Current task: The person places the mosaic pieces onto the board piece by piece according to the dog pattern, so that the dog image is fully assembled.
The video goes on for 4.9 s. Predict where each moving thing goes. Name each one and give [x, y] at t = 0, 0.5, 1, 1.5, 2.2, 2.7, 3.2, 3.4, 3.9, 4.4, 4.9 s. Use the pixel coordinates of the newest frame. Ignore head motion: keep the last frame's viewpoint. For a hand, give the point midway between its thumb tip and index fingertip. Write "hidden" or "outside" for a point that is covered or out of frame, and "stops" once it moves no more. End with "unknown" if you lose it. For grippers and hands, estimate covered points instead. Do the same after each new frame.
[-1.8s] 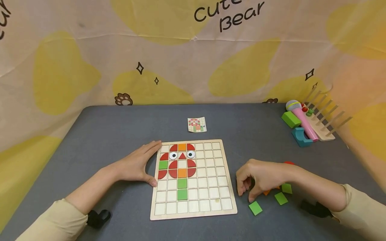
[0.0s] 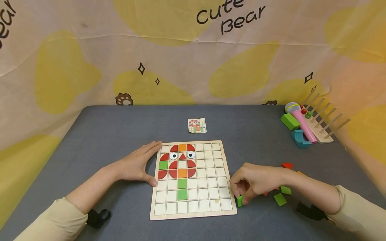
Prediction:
light green square tile: [240, 201] [209, 196] [185, 197] [183, 205] stops
right hand: [240, 203] [208, 197] [184, 195] [182, 203] [181, 206] [183, 197] [218, 147] [234, 139] [254, 163] [262, 175] [264, 175]

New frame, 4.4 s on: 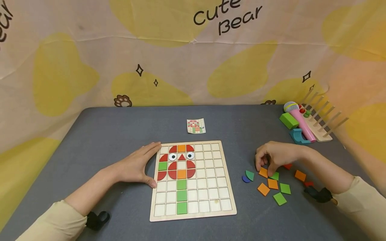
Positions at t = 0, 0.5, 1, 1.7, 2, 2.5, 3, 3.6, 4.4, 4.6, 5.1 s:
orange square tile: [264, 172] [265, 172] [261, 169] [226, 162] [208, 172] [193, 179] [192, 184] stops
right hand: [262, 174] [263, 175] [256, 169] [221, 162] [204, 169] [190, 177] [189, 182] [189, 182] [237, 174] [251, 180] [260, 189]

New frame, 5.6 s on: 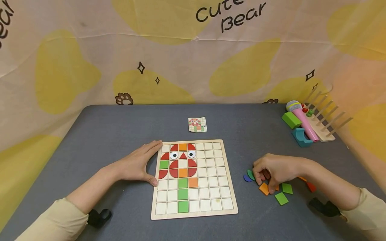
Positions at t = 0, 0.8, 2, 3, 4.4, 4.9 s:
orange square tile: [265, 189] [248, 177] [197, 187] [194, 194] stops
right hand: [264, 191] [245, 178] [193, 186] [192, 192] [217, 169] [260, 179]

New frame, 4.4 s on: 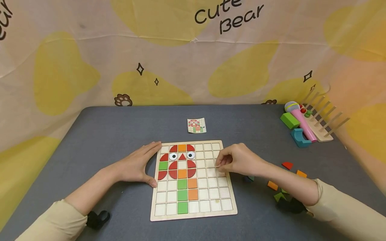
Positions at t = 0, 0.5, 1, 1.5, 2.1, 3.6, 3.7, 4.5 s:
orange square tile: [273, 185] [273, 185] [273, 184] [270, 179] [239, 170] [203, 183] stops
right hand: [216, 170] [259, 179] [270, 188] [267, 181] [234, 171] [199, 182] [199, 182] [206, 169]

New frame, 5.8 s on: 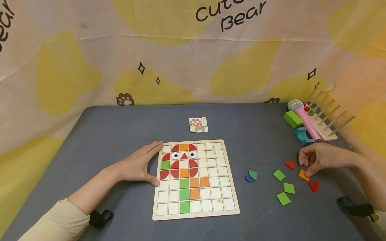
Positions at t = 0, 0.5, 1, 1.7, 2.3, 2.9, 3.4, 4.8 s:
orange square tile: [305, 175] [304, 175] [291, 169] [229, 171] [207, 190] [206, 193] stops
right hand: [304, 169] [303, 174] [287, 168] [224, 171] [203, 187] [203, 190] [204, 191] [251, 178]

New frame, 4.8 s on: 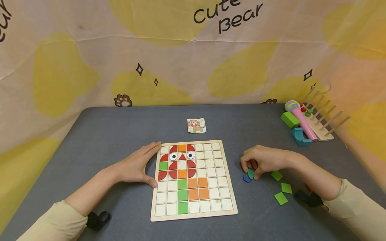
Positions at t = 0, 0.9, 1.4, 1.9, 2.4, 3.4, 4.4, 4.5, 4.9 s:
teal quarter-circle tile: [251, 173] [233, 169] [215, 176] [213, 182] stops
light green square tile: [277, 175] [277, 175] [277, 175] [277, 175] [277, 175] [277, 175] [276, 175] [276, 175] [264, 171]
right hand: [249, 178] [228, 172] [212, 175] [209, 182] [208, 180] [261, 157] [275, 176] [275, 176] [262, 170]

